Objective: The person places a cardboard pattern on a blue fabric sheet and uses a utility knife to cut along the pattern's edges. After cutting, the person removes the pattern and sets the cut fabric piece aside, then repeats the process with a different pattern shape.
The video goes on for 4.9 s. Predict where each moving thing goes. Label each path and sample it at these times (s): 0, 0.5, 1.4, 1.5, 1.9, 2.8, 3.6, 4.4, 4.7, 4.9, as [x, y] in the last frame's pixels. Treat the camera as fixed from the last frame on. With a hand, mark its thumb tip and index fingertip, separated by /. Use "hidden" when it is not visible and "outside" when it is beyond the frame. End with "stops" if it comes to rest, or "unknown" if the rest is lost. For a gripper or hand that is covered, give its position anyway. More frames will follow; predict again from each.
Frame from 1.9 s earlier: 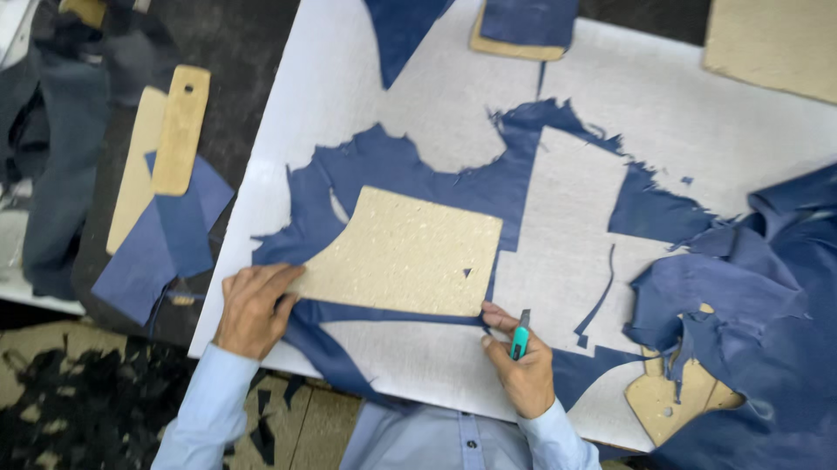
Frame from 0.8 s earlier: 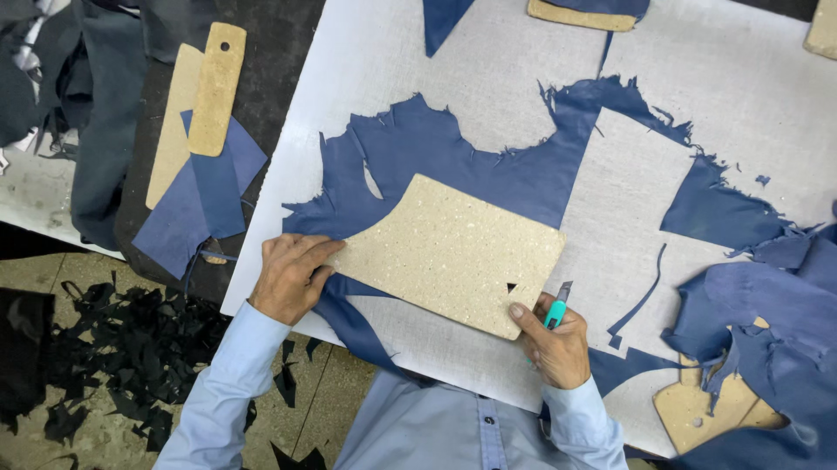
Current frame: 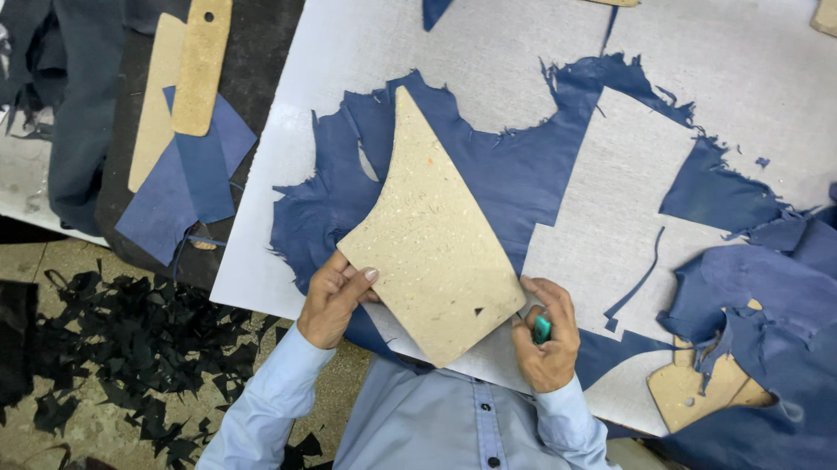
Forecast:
curved speckled cardboard pattern: [429, 242] [482, 247] [482, 215] [481, 216] [480, 216] [449, 196] [455, 196] [462, 189] stops
teal utility knife: [541, 328] [541, 324] [547, 331] [537, 336] [529, 341] [492, 316] [634, 167] [665, 110] [640, 123] [568, 175]
ragged blue leather sheet: [451, 144] [451, 144] [451, 144] [451, 144] [451, 144] [451, 144] [451, 144] [411, 121] [405, 125] [402, 134]
left hand: [371, 272]/[375, 242] [412, 268]/[409, 236] [416, 281]/[409, 245] [420, 301]/[416, 259] [409, 304]/[408, 262] [353, 258]/[363, 216] [406, 259]/[387, 213] [437, 259]/[407, 196] stops
right hand: [522, 322]/[528, 281] [505, 312]/[499, 310] [532, 316]/[534, 298] [523, 321]/[527, 302] [505, 329]/[502, 310] [456, 327]/[453, 302] [602, 156]/[618, 140] [627, 105]/[639, 109] [622, 121]/[633, 112] [566, 174]/[563, 142]

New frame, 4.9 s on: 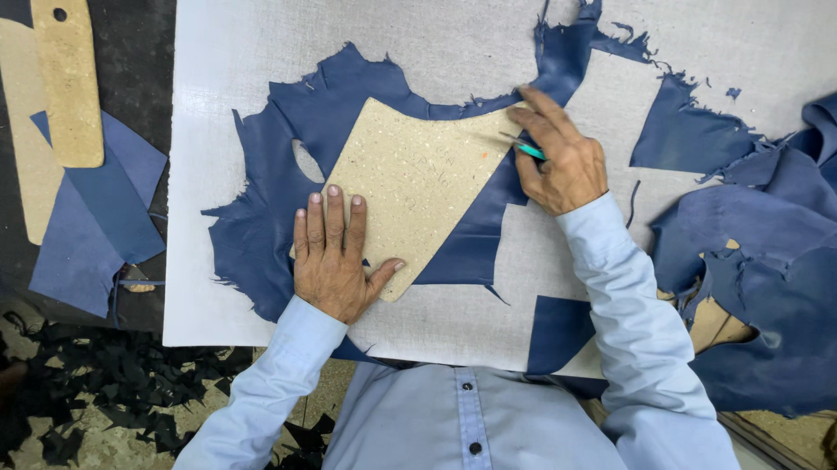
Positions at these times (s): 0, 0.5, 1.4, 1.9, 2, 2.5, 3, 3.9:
teal utility knife: [527, 149] [541, 162] [545, 151] [544, 166] [545, 167] [556, 192] [512, 218] [510, 220]
left hand: [402, 262]/[355, 200] [402, 266]/[359, 199] [331, 264]/[320, 223] [320, 264]/[312, 224] [319, 263]/[311, 222] [318, 261]/[313, 225] [323, 257]/[318, 220] [326, 261]/[320, 223]
right hand: [525, 147]/[516, 113] [524, 158]/[523, 128] [532, 140]/[526, 118] [528, 157]/[524, 135] [528, 157]/[525, 136] [538, 172]/[547, 144] [487, 218]/[508, 176] [488, 216]/[512, 176]

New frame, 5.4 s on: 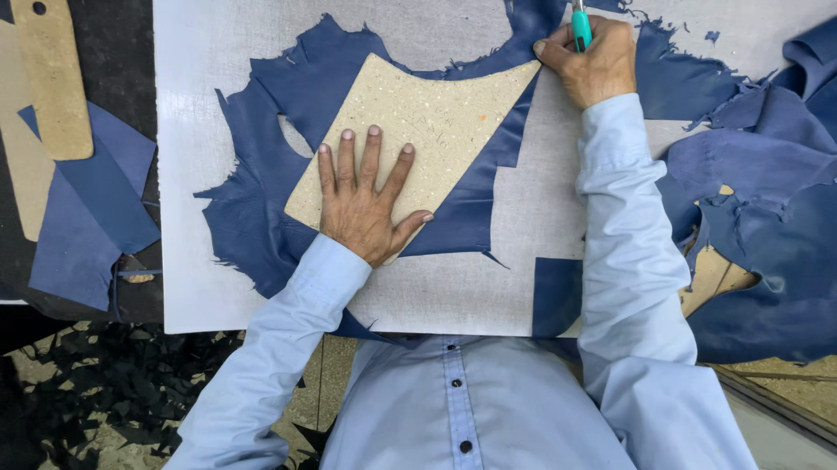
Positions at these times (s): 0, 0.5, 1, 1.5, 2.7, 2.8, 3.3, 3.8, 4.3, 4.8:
teal utility knife: [581, 26] [580, 17] [570, 13] [591, 13] [533, 95] [533, 99] [531, 104] [530, 103] [529, 107] [495, 134]
left hand: [431, 217]/[410, 149] [433, 220]/[426, 158] [434, 219]/[423, 151] [435, 221]/[424, 151] [432, 224]/[422, 154] [428, 227]/[414, 157] [394, 261]/[362, 182] [321, 237]/[310, 201] [321, 232]/[309, 197] [320, 228]/[311, 197]
right hand: [524, 25]/[541, 30] [524, 24]/[539, 28] [524, 26]/[547, 24] [559, 26]/[575, 18] [513, 99]/[518, 72] [515, 100]/[521, 73] [513, 103]/[519, 76] [511, 109]/[514, 81] [512, 110]/[512, 84] [510, 122]/[497, 95]

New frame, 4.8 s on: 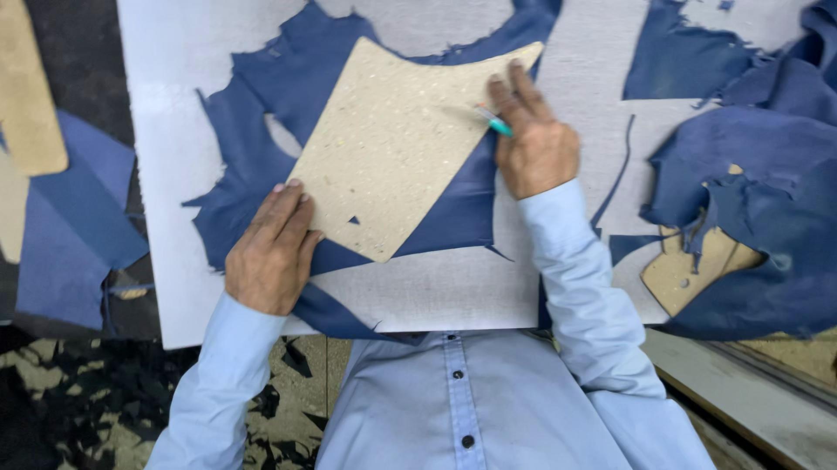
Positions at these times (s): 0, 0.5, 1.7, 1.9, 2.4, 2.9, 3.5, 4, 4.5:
curved speckled cardboard pattern: [390, 141] [399, 140] [394, 143] [387, 133] [385, 146] [379, 142] [364, 158] [387, 150] [386, 149]
teal utility knife: [497, 124] [492, 120] [490, 126] [487, 128] [483, 130] [473, 140] stops
left hand: [318, 233]/[307, 201] [323, 233]/[312, 199] [316, 234]/[308, 199] [312, 238]/[300, 204] [384, 287]/[314, 247] [434, 302]/[377, 267] [375, 298]/[312, 256] [246, 268]/[193, 272] [227, 248]/[180, 242]
right hand: [512, 110]/[498, 82] [496, 140]/[502, 85] [454, 164]/[499, 71] [454, 184]/[505, 65] [447, 185]/[472, 89] [441, 188]/[459, 96] [441, 188]/[465, 97] [447, 188]/[469, 95] [448, 188]/[472, 94]

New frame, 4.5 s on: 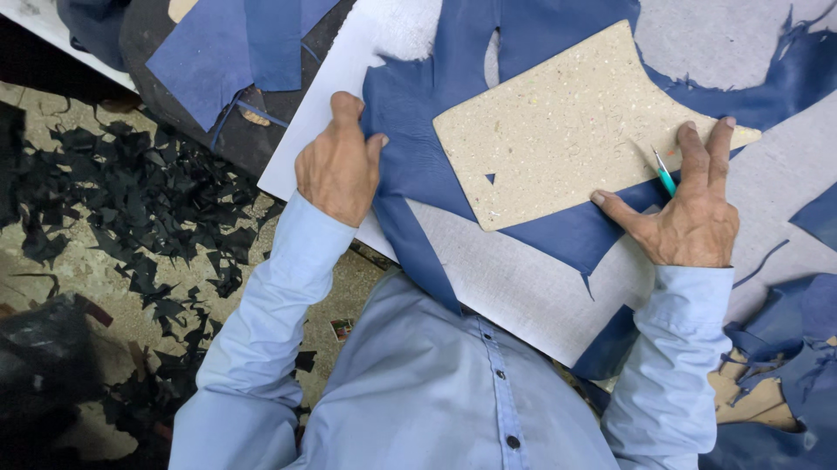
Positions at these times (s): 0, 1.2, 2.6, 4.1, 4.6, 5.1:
curved speckled cardboard pattern: [565, 133] [576, 115] [586, 133] [608, 147] stops
teal utility knife: [664, 175] [523, 167] [520, 175] [529, 182] stops
ragged blue leather sheet: [534, 33] [547, 28] [533, 52] [545, 57] [548, 64] [541, 59]
left hand: [386, 133]/[356, 101] [503, 28]/outside [461, 198]/[413, 184] [468, 209]/[424, 180] [463, 202]/[430, 189] [476, 200]/[465, 187]
right hand: [598, 203]/[691, 134] [525, 144]/[528, 109] [542, 160]/[534, 123] [546, 161]/[542, 145] stops

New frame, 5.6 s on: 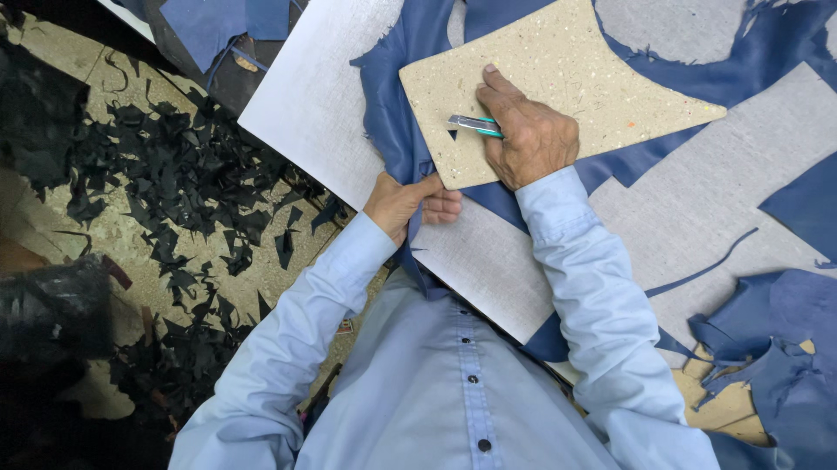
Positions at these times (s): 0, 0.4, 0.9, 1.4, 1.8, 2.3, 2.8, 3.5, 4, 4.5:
curved speckled cardboard pattern: [543, 97] [540, 96] [530, 93] [526, 84] [525, 80] [524, 80] [531, 78] [535, 73] [535, 76] [540, 70]
teal utility knife: [477, 125] [472, 120] [465, 126] [465, 125] [465, 123] [464, 123] [466, 124] [795, 91] [828, 83] [799, 73]
ragged blue leather sheet: [494, 16] [496, 18] outside outside outside outside outside outside outside outside
left hand: [442, 173]/[448, 181] [433, 181]/[428, 200] [368, 73]/[328, 54] [448, 20]/[435, 7] [437, 16]/outside [367, 56]/[343, 47] [416, 99]/[436, 63] [604, 141]/[610, 65] [613, 144]/[632, 65] [613, 137]/[596, 42]
right hand: [483, 114]/[483, 91] [440, 132]/[476, 78] [440, 131]/[474, 83] [439, 125]/[473, 79] [442, 122]/[471, 76] [444, 122]/[470, 78] [457, 122]/[482, 77] [749, 86]/[761, 98] [774, 60]/[793, 67] [737, 77]/[749, 88]

